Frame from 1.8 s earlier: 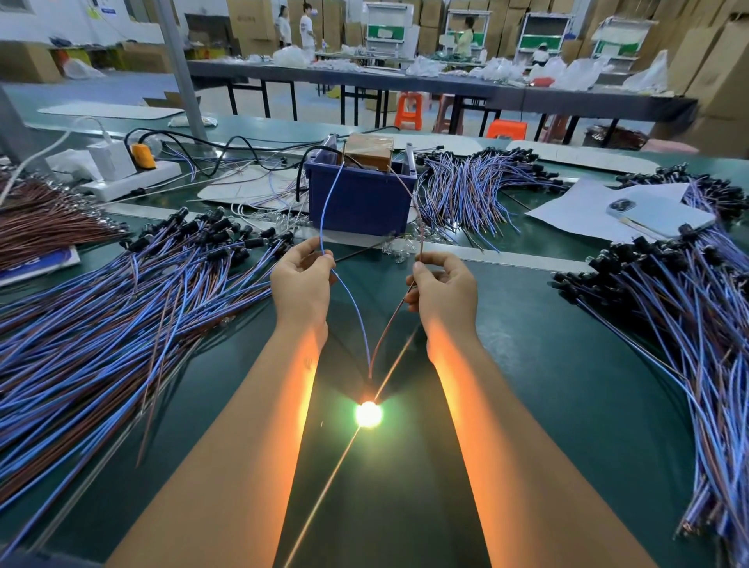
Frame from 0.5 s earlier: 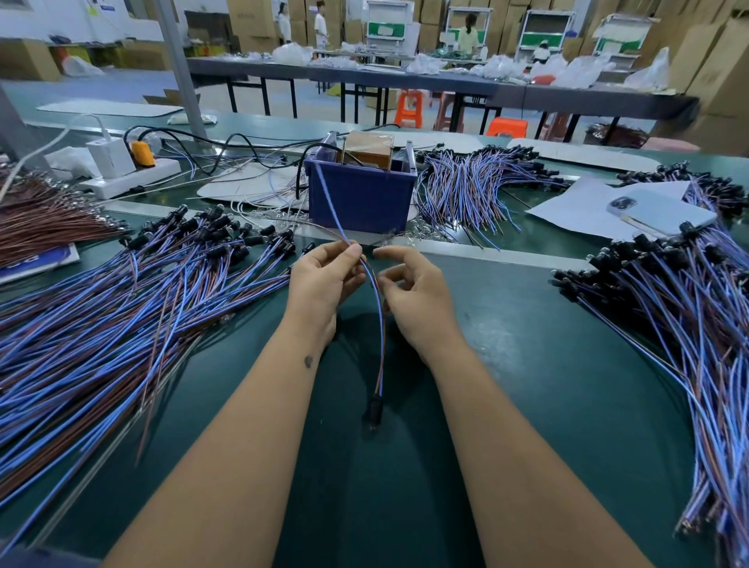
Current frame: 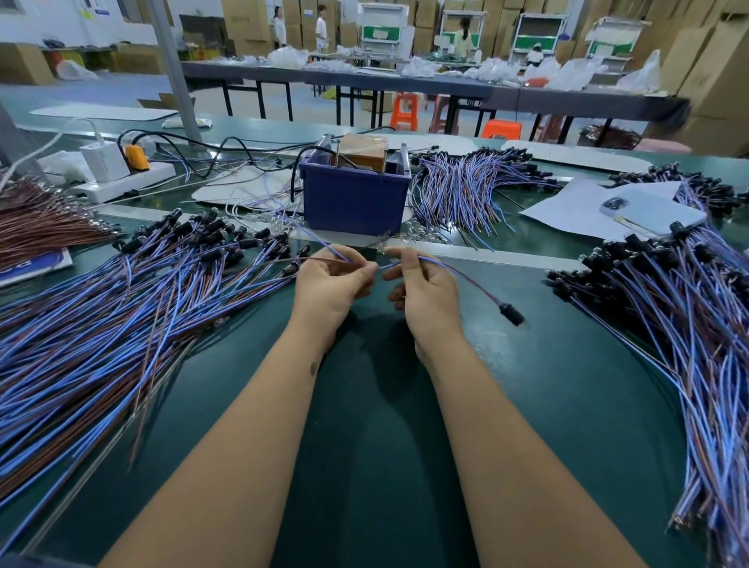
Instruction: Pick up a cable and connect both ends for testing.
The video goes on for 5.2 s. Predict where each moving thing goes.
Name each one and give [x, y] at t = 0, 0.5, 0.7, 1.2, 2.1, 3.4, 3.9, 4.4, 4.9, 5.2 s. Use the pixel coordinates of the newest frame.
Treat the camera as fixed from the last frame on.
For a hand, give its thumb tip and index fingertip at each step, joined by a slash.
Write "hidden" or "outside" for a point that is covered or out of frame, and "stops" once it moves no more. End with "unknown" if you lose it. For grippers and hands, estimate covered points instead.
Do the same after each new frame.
blue and brown cable with bulb: [384, 267] [550, 329] [650, 347] [702, 393] hidden hidden hidden hidden hidden hidden
blue and brown cable with bulb: hidden hidden hidden hidden [207, 320] [384, 277] [387, 284] [391, 282] [398, 289] [403, 290]
left hand: [372, 270]/[365, 268] [534, 355]/[570, 365] [634, 385]/[711, 375] [607, 386]/[653, 384] [276, 272]/[283, 255] [380, 261]/[397, 264] [381, 269]/[393, 263] [390, 275]/[393, 246] [348, 255]/[356, 241] [339, 262]/[348, 253]
right hand: [405, 249]/[386, 253] [546, 264]/[528, 282] [639, 279]/[634, 301] [675, 315]/[677, 286] [369, 293]/[359, 291] [381, 266]/[368, 281] [389, 256]/[393, 269] [387, 261]/[384, 274] [398, 257]/[392, 266] [403, 261]/[388, 268]

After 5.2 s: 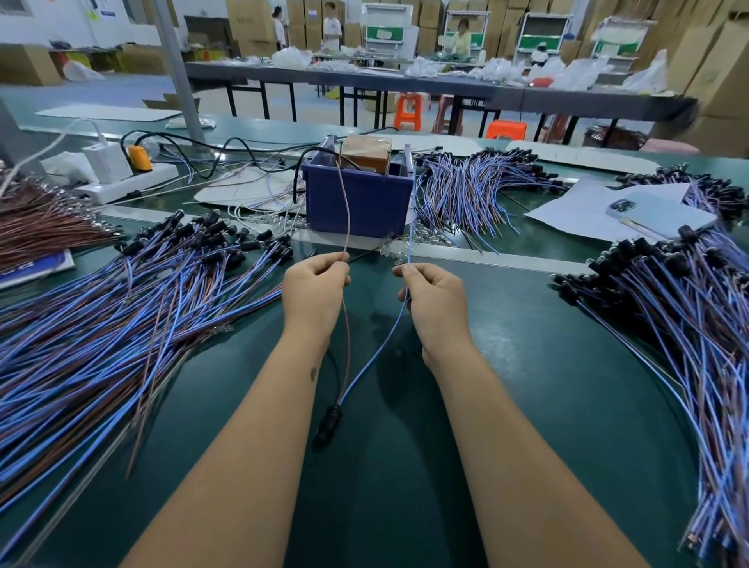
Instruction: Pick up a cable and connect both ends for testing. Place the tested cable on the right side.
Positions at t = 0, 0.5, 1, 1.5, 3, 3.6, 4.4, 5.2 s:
blue and brown cable with bulb: [406, 293] [404, 293] [403, 288] [403, 289] [352, 256] [651, 345] hidden hidden
left hand: [342, 264]/[350, 255] [345, 266]/[355, 255] [342, 265]/[353, 253] [337, 265]/[349, 252] [339, 251]/[336, 254] [645, 390]/[692, 377] [375, 304]/[386, 291] [304, 269]/[304, 255]
right hand: [407, 264]/[391, 271] [400, 264]/[385, 272] [399, 259]/[386, 276] [398, 260]/[384, 272] [385, 259]/[374, 249] [647, 280]/[627, 290] [425, 300]/[419, 280] [397, 291]/[392, 289]

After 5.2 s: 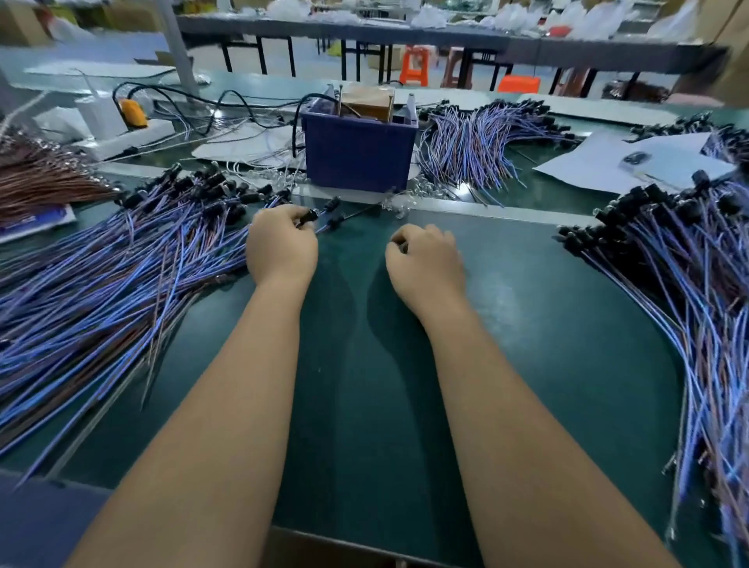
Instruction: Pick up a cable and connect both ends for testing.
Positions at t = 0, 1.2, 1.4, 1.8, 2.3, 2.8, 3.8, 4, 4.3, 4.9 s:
blue and brown cable with bulb: [228, 269] [382, 237] [381, 233] [389, 232] [389, 229] [380, 236] [393, 237] stops
left hand: [305, 221]/[304, 207] [376, 206]/[384, 210] [375, 209]/[378, 203] [389, 233]/[396, 212] [386, 235]/[391, 220] [379, 231]/[384, 219] [336, 220]/[346, 211] stops
right hand: [398, 242]/[393, 241] [373, 234]/[367, 237] [377, 224]/[375, 228] [384, 220]/[380, 224] [384, 221]/[380, 223] [387, 221]/[383, 228] [395, 223]/[386, 224] [395, 223]/[384, 224] [397, 221]/[387, 222] [399, 220]/[388, 219]

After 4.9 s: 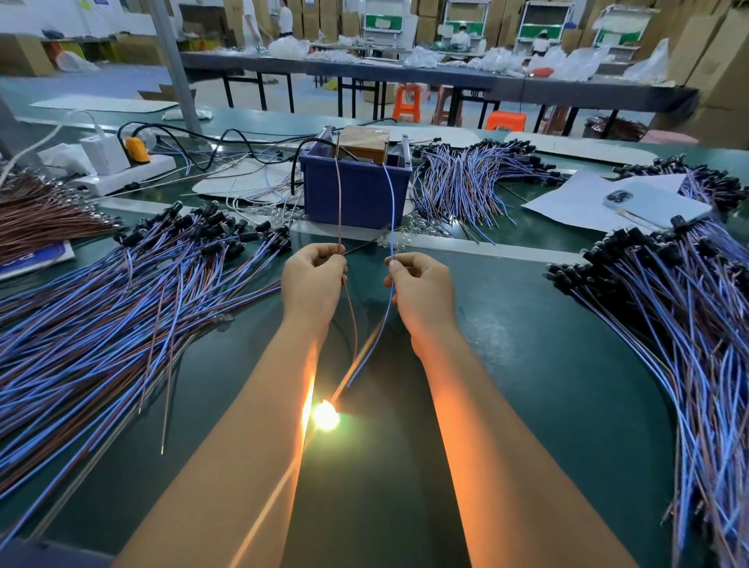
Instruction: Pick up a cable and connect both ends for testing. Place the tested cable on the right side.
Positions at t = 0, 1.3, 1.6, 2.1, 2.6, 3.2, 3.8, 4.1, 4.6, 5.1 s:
blue and brown cable with bulb: [392, 279] [348, 252] [410, 279] [641, 347] hidden hidden hidden hidden hidden hidden
blue and brown cable with bulb: hidden hidden hidden hidden hidden [219, 298] [371, 246] [408, 276] [379, 289] [375, 286]
left hand: [337, 260]/[345, 249] [333, 240]/[331, 242] [402, 294]/[398, 296] [633, 372]/[679, 354] [541, 352]/[560, 354] [296, 274]/[286, 270] [382, 224]/[390, 248] [411, 273]/[395, 311] [384, 257]/[400, 265] [384, 264]/[385, 260]
right hand: [395, 260]/[384, 259] [346, 272]/[345, 244] [447, 250]/[420, 256] [640, 253]/[625, 285] [626, 282]/[641, 255] [390, 283]/[381, 278] [395, 250]/[371, 260] [404, 256]/[400, 248] [377, 280]/[384, 274] [381, 289]/[368, 278]

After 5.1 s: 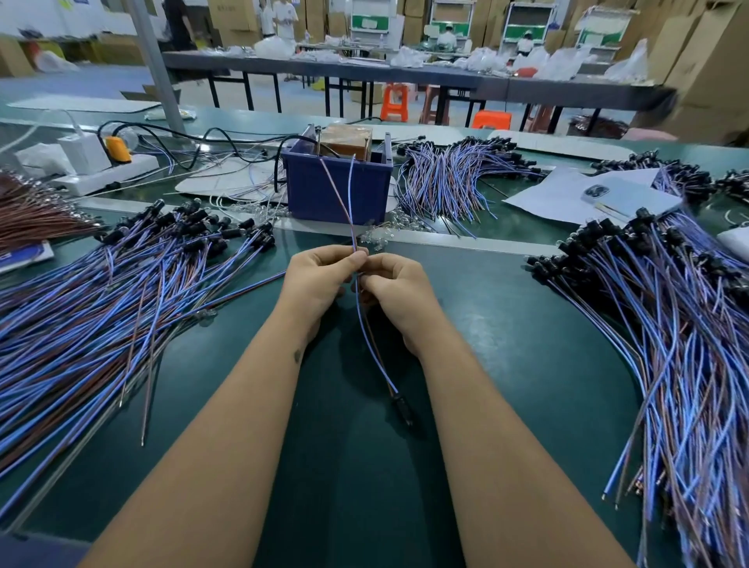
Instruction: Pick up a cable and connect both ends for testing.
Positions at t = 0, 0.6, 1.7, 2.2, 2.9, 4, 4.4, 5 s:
blue and brown cable with bulb: [357, 279] [359, 275] [328, 272] [326, 269] [323, 269] [318, 266] stops
left hand: [365, 257]/[366, 253] [361, 249]/[361, 251] [323, 244]/[325, 244] [321, 241]/[325, 242] [318, 241]/[324, 242] [311, 239]/[319, 238] [309, 237]/[316, 236] [307, 235]/[312, 231]
right hand: [362, 282]/[350, 270] [352, 271]/[349, 267] [373, 255]/[369, 243] stops

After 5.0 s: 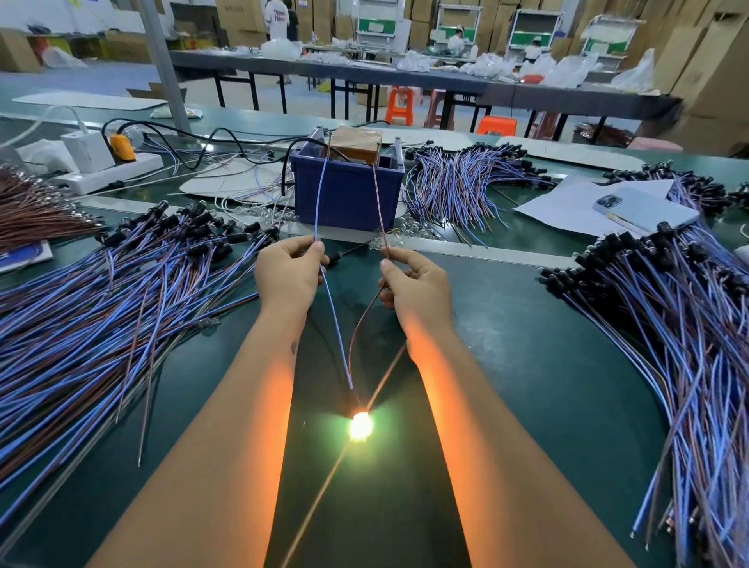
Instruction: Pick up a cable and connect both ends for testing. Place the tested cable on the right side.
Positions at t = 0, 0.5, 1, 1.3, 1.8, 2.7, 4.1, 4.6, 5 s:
blue and brown cable with bulb: [324, 275] [325, 275] [328, 276] [369, 279] [344, 259] outside hidden hidden hidden
blue and brown cable with bulb: [232, 305] [232, 305] [232, 305] [232, 305] [232, 305] [232, 305] [280, 277] [418, 287] [377, 298]
left hand: [315, 242]/[320, 238] [316, 242]/[322, 237] [327, 245]/[332, 243] [367, 256]/[378, 256] [327, 239]/[323, 244] [659, 374]/[694, 377] [334, 244]/[344, 247] [405, 282]/[415, 320] [363, 253]/[374, 259]
right hand: [385, 262]/[380, 246] [391, 262]/[385, 247] [387, 263]/[381, 247] [368, 266]/[369, 258] [340, 280]/[338, 247] [731, 252]/[715, 248] [400, 278]/[382, 277] [420, 258]/[412, 251] [367, 289]/[359, 294]

